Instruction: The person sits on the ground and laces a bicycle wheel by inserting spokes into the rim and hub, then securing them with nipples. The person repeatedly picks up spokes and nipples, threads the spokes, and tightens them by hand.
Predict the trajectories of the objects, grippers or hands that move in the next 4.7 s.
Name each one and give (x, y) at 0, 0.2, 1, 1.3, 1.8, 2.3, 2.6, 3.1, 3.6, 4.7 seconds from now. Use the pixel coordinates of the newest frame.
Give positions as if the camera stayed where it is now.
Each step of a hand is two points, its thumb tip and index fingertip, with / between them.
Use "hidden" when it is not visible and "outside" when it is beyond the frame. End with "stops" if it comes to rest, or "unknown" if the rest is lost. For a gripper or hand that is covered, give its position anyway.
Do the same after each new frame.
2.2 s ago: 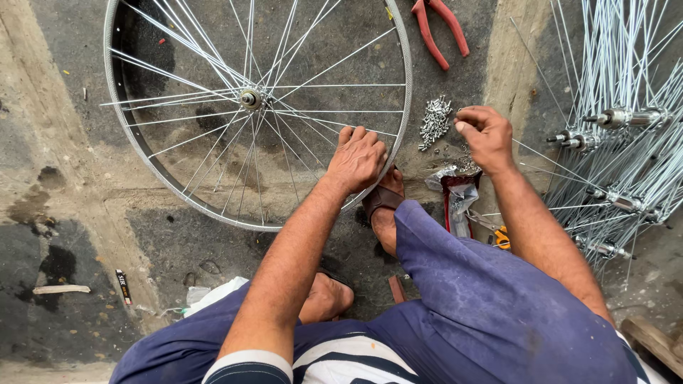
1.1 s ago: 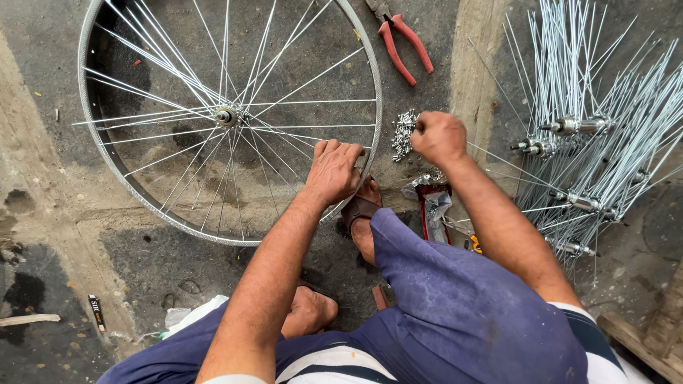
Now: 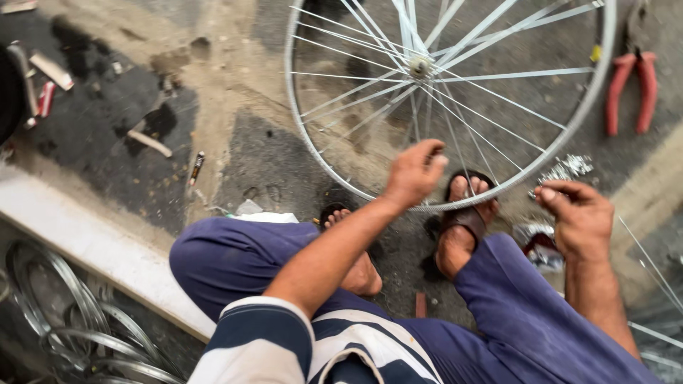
silver spoked bicycle wheel: (423, 68) (420, 68) (429, 62) (428, 83) (420, 99) (418, 106) (420, 108) (425, 104) (433, 80) (434, 68)
small silver spoke nipple: (534, 193) (488, 202) (485, 195) (485, 198) (482, 209) (480, 203) (481, 203) hidden hidden hidden
left hand: (444, 157)/(441, 143) (433, 150)/(429, 144) (380, 125)/(379, 125) (447, 176)/(441, 169) (467, 181)/(460, 178) (475, 178)/(466, 175) (475, 180)/(467, 178) (476, 189)/(468, 184) (485, 202)/(489, 186) (476, 199)/(487, 186)
right hand: (545, 192)/(547, 183) (501, 201)/(498, 192) (493, 201)/(493, 189) (491, 203)/(491, 194) (488, 213)/(491, 204) (481, 207)/(496, 208) (482, 206)/(498, 209) (486, 204)/(492, 202) (484, 207)/(490, 203) (552, 226)/(556, 223)

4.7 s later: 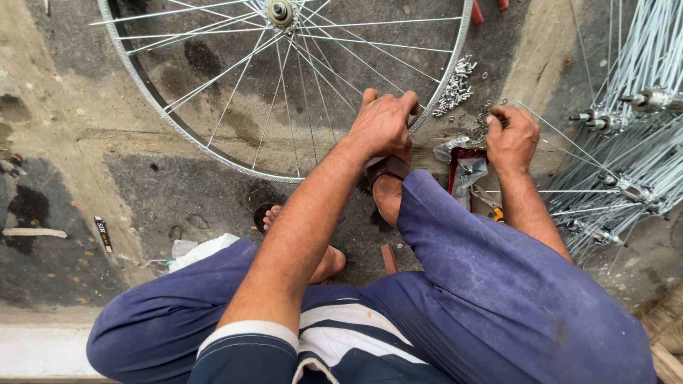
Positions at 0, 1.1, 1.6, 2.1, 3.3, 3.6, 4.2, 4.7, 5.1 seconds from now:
silver spoked bicycle wheel: (281, 14) (281, 18) (287, 15) (283, 17) (283, 23) (283, 23) (283, 23) (283, 46) (284, 45)
small silver spoke nipple: hidden hidden hidden hidden (437, 119) (427, 123) (428, 118) (417, 128) (416, 131)
left hand: (403, 133)/(408, 113) (402, 129)/(407, 116) (403, 137)/(410, 118) (401, 131)/(409, 117) (424, 125)/(422, 113) (420, 124)/(420, 117) (391, 109)/(397, 100) (407, 126)/(410, 113) (411, 129)/(418, 119)
right hand: (491, 118)/(495, 113) (479, 104)/(478, 100) (476, 98)/(472, 101) (483, 115)/(480, 119) (456, 114)/(448, 113) (441, 124)/(437, 122) (433, 121)/(434, 117) (423, 133)/(423, 124) (420, 133)/(420, 124)

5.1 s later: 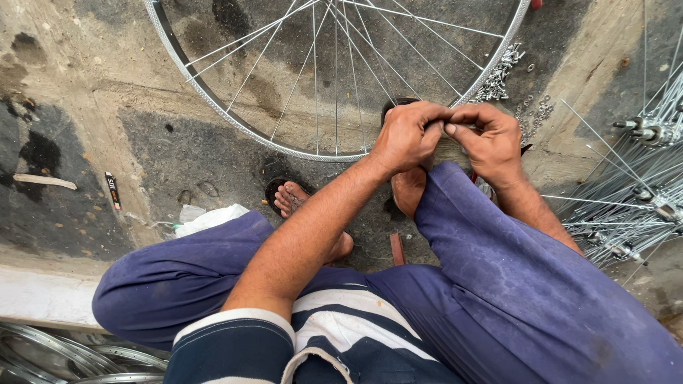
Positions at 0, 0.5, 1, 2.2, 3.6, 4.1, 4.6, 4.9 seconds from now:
silver spoked bicycle wheel: (333, 9) (336, 21) (316, 24) (318, 26) outside stops
small silver spoke nipple: (446, 124) (453, 118) (485, 73) (449, 113) hidden hidden hidden hidden
left hand: (442, 121)/(451, 111) (380, 97)/(371, 86) (436, 100)/(430, 94) (437, 95)/(431, 91) (443, 106)/(452, 84) (443, 106)/(448, 92) (436, 101)/(448, 90) (436, 102)/(446, 93)
right hand: (450, 127)/(451, 117) (458, 123)/(459, 113) (490, 79)/(497, 67) (447, 112)/(462, 107) (443, 122)/(447, 113) (440, 123)/(443, 114) (518, 126)/(523, 122) (514, 126)/(517, 125)

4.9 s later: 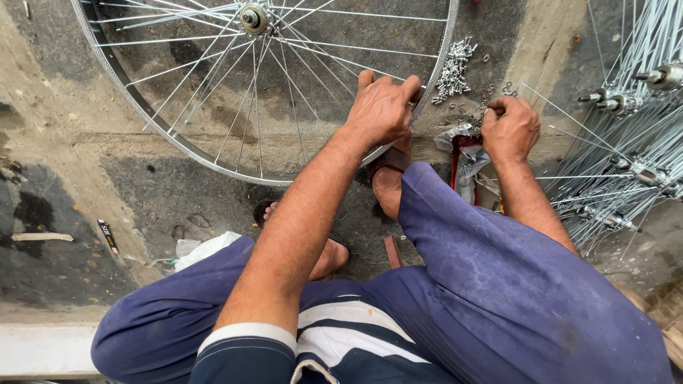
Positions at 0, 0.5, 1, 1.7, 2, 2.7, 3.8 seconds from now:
silver spoked bicycle wheel: (254, 19) (254, 19) (251, 18) (256, 20) (256, 21) (257, 18) outside
small silver spoke nipple: hidden hidden hidden hidden hidden (430, 108) (423, 86)
left hand: (403, 107)/(411, 96) (398, 106)/(407, 97) (397, 112)/(409, 98) (398, 114)/(412, 96) (399, 116)/(410, 98) (419, 107)/(420, 97) (246, 60)/(243, 63)
right hand: (490, 113)/(492, 111) (484, 110)/(485, 105) (484, 108)/(483, 97) (484, 96)/(477, 92) (477, 90)/(479, 109) (443, 110)/(438, 104) (430, 89)/(425, 81)

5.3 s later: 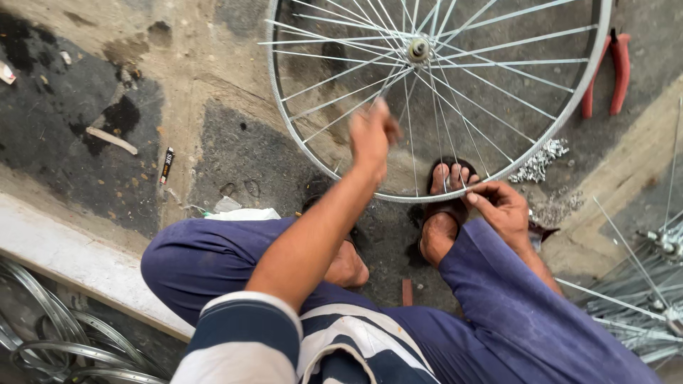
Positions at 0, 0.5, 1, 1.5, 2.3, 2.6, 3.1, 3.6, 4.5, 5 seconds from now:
silver spoked bicycle wheel: (420, 50) (423, 59) (427, 81) (421, 94) (417, 106) (417, 105) (417, 94) (427, 77) (418, 62) (417, 62)
small silver spoke nipple: (466, 192) (466, 198) (466, 200) (483, 194) (472, 198) (473, 197) hidden hidden hidden hidden
left hand: (381, 102)/(379, 114) (457, 149)/(453, 145) (422, 160)/(412, 153) (450, 189)/(440, 182) (469, 179)/(460, 173) (469, 179)/(461, 174) (473, 178)/(475, 171) (475, 196)/(485, 180) (473, 191)/(481, 180) (469, 191)/(479, 182)
right hand: (471, 196)/(473, 189) (472, 200)/(472, 194) (471, 203)/(472, 196) (488, 197)/(491, 191) (473, 198)/(486, 201) (471, 196)/(486, 199) (470, 199)/(472, 194) (471, 200)/(474, 195) (466, 204)/(469, 199) (463, 203)/(468, 198)

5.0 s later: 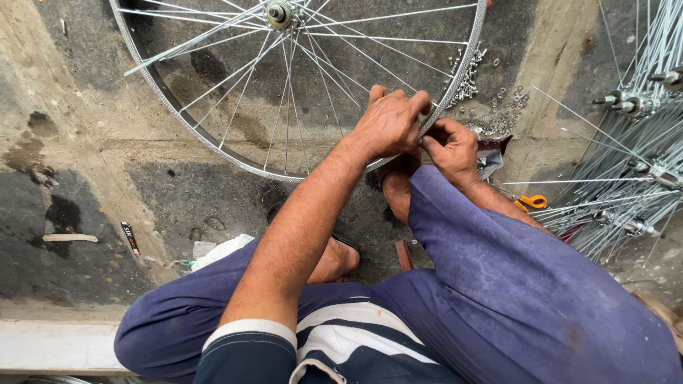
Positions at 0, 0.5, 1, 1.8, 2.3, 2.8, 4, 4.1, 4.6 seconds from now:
left hand: (416, 126)/(423, 109) (417, 130)/(422, 111) (417, 128)/(418, 112) (412, 124)/(416, 111) (403, 120)/(404, 107) (392, 132)/(392, 122) (387, 132)/(386, 121) (388, 132)/(388, 121) (432, 126)/(432, 106)
right hand: (421, 136)/(424, 127) (420, 137)/(423, 127) (418, 138)/(421, 126) (414, 141)/(417, 127) (503, 104)/(503, 94) (494, 115)/(494, 106) (489, 92)/(483, 91) (483, 92)/(480, 94) (456, 119)/(451, 112)

